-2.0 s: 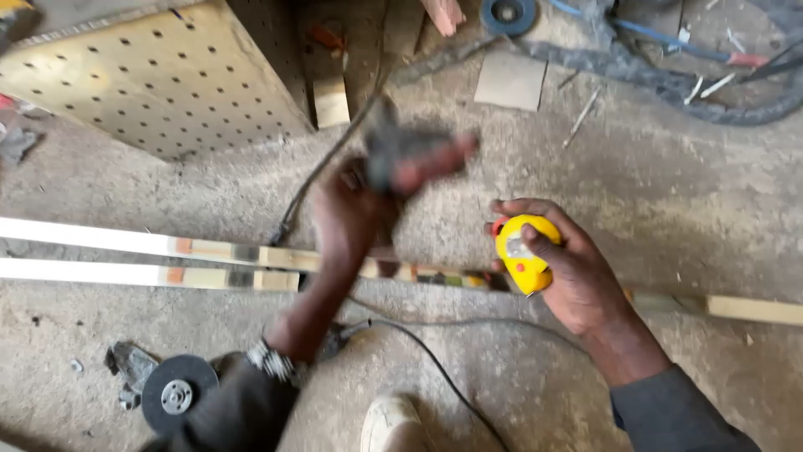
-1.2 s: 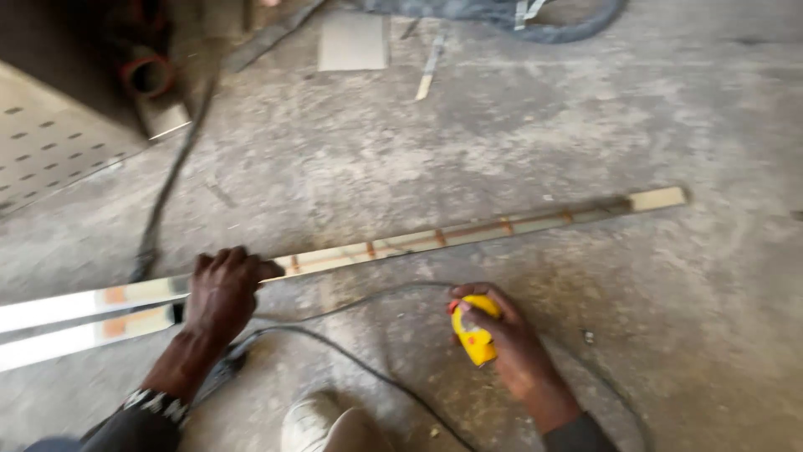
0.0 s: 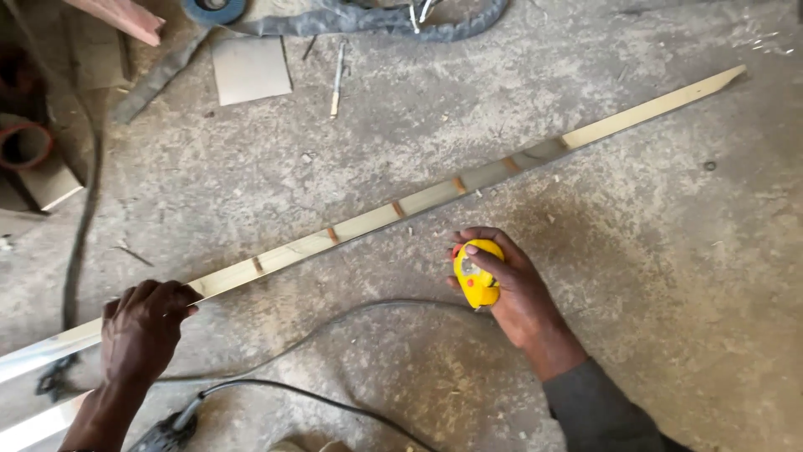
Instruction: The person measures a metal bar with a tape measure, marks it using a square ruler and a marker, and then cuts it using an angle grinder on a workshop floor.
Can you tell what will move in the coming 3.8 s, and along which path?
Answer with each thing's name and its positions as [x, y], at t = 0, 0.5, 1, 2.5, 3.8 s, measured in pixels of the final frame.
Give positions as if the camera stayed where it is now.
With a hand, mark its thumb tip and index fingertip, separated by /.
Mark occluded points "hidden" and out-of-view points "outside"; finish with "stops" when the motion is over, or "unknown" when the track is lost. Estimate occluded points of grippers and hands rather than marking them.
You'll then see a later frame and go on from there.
yellow tape measure: [478, 272] [458, 244] [317, 286] [314, 278] [349, 344]
long shiny metal bar: [163, 305] [368, 221] stops
left hand: [191, 308]/[190, 299] [430, 229]/[419, 209] [290, 269]/[318, 258] [343, 226]/[349, 249] [400, 303]/[388, 331]
right hand: [465, 248]/[463, 235] [448, 228]/[449, 199] [330, 319]/[339, 274] [443, 242]/[422, 236] [572, 209]/[573, 211]

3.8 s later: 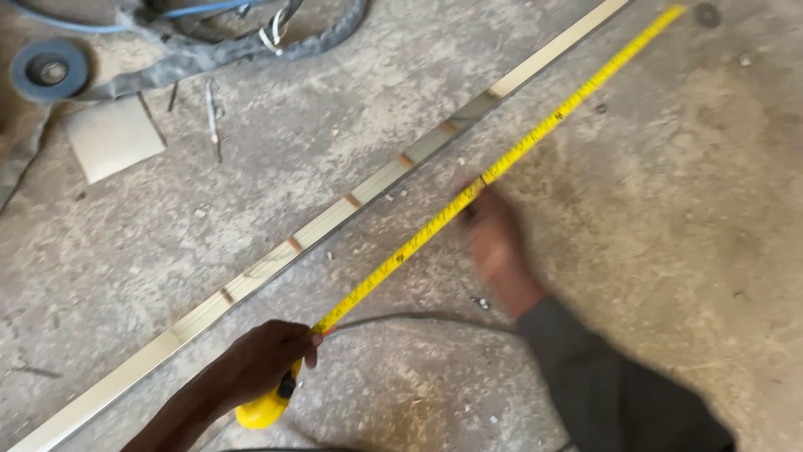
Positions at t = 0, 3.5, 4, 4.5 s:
yellow tape measure: [269, 399] [444, 192] [416, 213] [64, 451]
right hand: [472, 192]/[472, 194] [566, 79]/[564, 84] [552, 89]/[550, 93] [375, 243]/[372, 245]

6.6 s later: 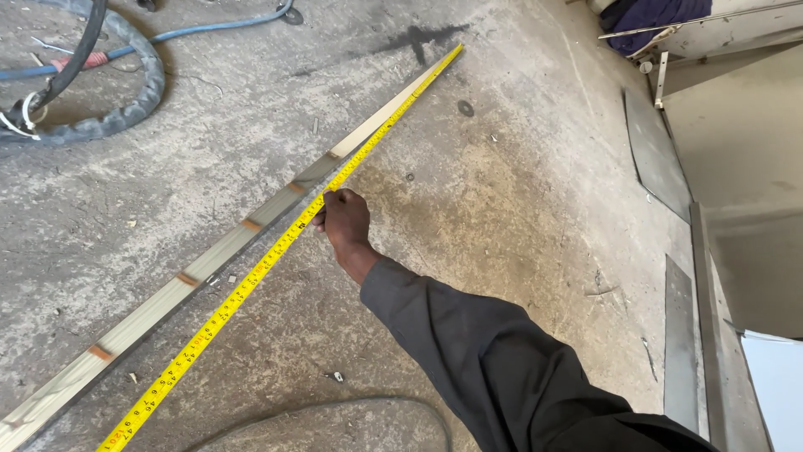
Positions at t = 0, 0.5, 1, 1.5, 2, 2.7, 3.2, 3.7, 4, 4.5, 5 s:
yellow tape measure: [257, 274] [258, 280] outside outside outside outside outside outside outside outside outside
right hand: [331, 195]/[322, 202] [333, 198]/[325, 205] [288, 226]/[285, 221] [108, 357]/[106, 352] outside unknown

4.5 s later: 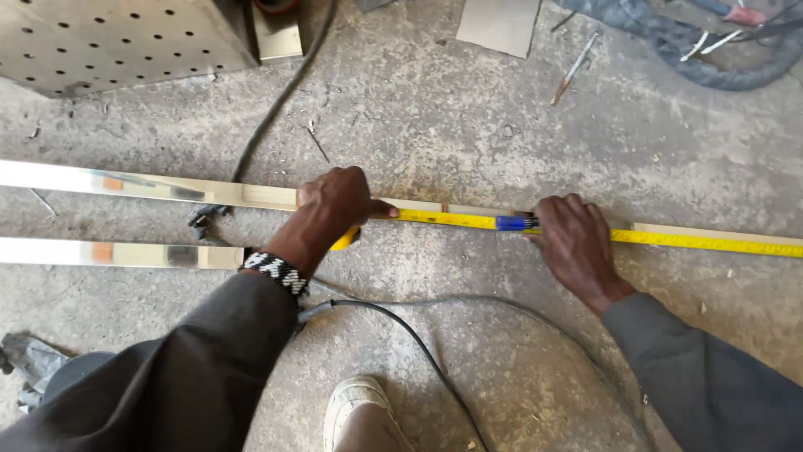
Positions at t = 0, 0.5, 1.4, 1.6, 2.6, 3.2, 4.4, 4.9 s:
yellow tape measure: [344, 236] [365, 239] [362, 236] [358, 236] [350, 239] [357, 238] stops
black marker with blue end: [529, 223] [572, 243] [616, 449] hidden hidden [568, 286] [498, 194] [499, 187]
blue marker cap: [509, 223] [552, 227] hidden hidden hidden [529, 305] stops
left hand: [397, 215]/[363, 207] [413, 220]/[380, 216] [411, 210]/[381, 213] [408, 211]/[376, 211] [400, 211]/[369, 205] [406, 217]/[377, 214] stops
right hand: [531, 242]/[543, 224] [560, 254]/[538, 226] [551, 295]/[523, 307] [582, 316]/[533, 323] outside [567, 294]/[570, 271] [469, 195]/[470, 203] [473, 176]/[471, 204]

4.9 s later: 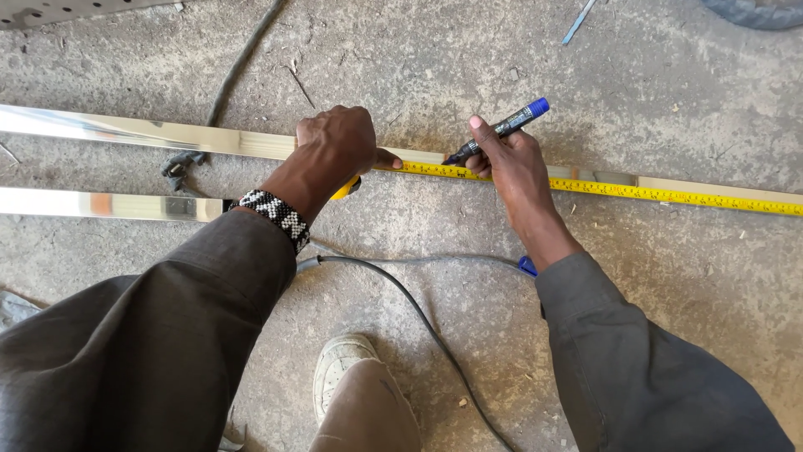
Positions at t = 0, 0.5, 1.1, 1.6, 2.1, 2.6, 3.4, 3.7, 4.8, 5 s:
yellow tape measure: [345, 187] [345, 187] [344, 188] [345, 188] [345, 187] [336, 199] [436, 317] [278, 274] [336, 311] [270, 301]
black marker with blue end: [499, 131] [492, 132] [491, 133] [492, 133] [492, 133] [564, 177] [539, 309] [634, 323] [518, 306] [638, 289]
left hand: [398, 167]/[364, 165] [398, 168]/[363, 164] [398, 166]/[362, 164] [397, 166]/[361, 164] [397, 168]/[361, 165] [391, 168]/[356, 173] [508, 319]/[478, 294] [358, 270]/[330, 246] [417, 301]/[394, 246] [350, 283]/[324, 254]
right hand: [471, 119]/[468, 154] [458, 129]/[462, 154] [458, 132]/[462, 154] [456, 131]/[460, 159] [457, 131]/[460, 162] [545, 167]/[540, 144] [543, 318]/[528, 283] [627, 321]/[618, 302] [496, 304]/[501, 276] [619, 284]/[619, 269]

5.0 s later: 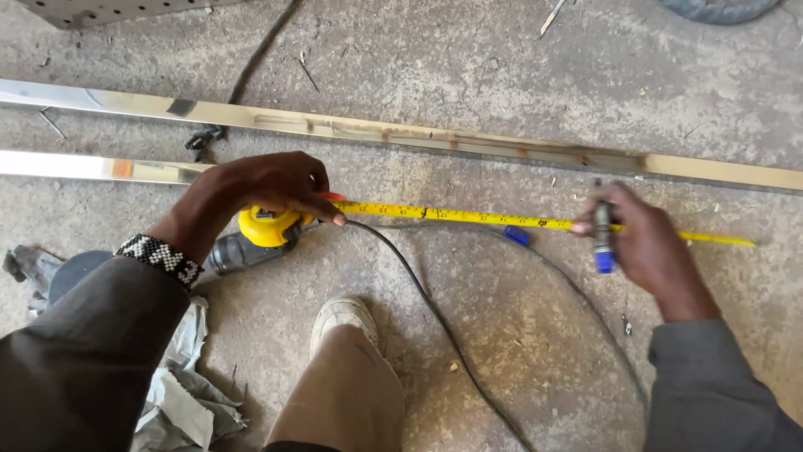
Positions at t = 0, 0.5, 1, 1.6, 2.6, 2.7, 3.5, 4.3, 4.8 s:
yellow tape measure: [271, 225] [325, 229] [341, 236] [375, 287] [379, 293] stops
black marker with blue end: [602, 232] [567, 202] [540, 192] [505, 190] [525, 231] [504, 220] [508, 167] [463, 256] [480, 278]
blue marker cap: [517, 235] [517, 235] [517, 235] hidden [507, 228] [479, 217] [434, 174] [461, 297] [487, 315]
left hand: [342, 222]/[321, 206] [393, 222]/[377, 187] [419, 231]/[393, 190] [436, 264]/[401, 223] [433, 212]/[437, 211] [453, 203]/[434, 200] [441, 177]/[448, 169] [286, 29]/[304, 41] unknown
right hand: [585, 230]/[585, 215] [550, 196]/[567, 167] [518, 167]/[529, 156] [499, 180]/[470, 170] [505, 231]/[523, 244] [477, 227]/[491, 223] [485, 166]/[495, 149] [440, 251]/[453, 261] [463, 279]/[486, 271]

